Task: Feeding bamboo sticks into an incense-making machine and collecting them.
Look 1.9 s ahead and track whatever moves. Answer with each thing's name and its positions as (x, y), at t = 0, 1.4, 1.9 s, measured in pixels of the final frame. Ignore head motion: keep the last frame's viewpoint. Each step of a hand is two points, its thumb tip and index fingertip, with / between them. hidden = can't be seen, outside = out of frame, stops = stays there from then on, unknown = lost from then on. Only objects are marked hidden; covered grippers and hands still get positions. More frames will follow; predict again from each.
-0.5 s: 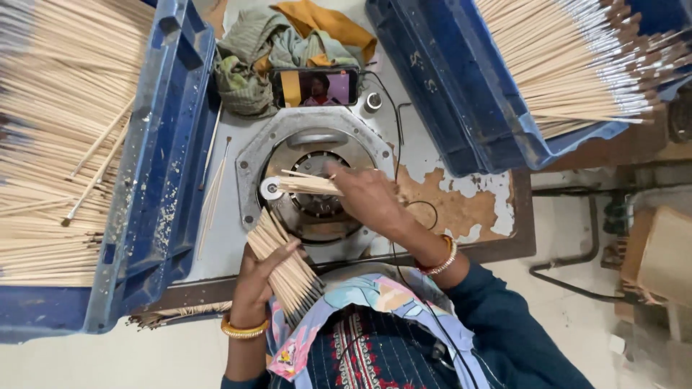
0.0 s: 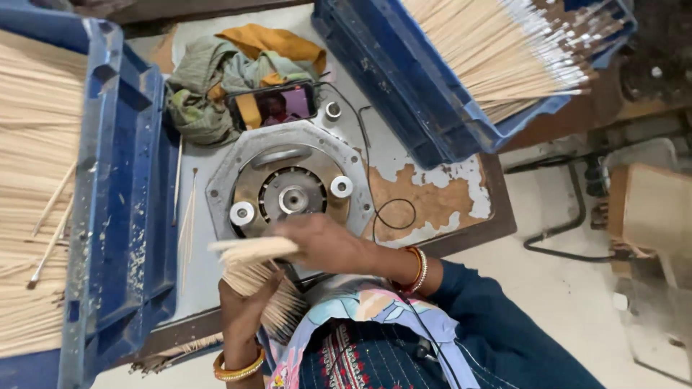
small bunch of wooden sticks: (270, 249) (299, 209) (306, 209)
left hand: (277, 274)/(266, 258) (267, 283)/(257, 271) (282, 271)/(273, 259)
right hand: (284, 253)/(273, 228) (314, 208)/(296, 190) (308, 226)/(299, 213)

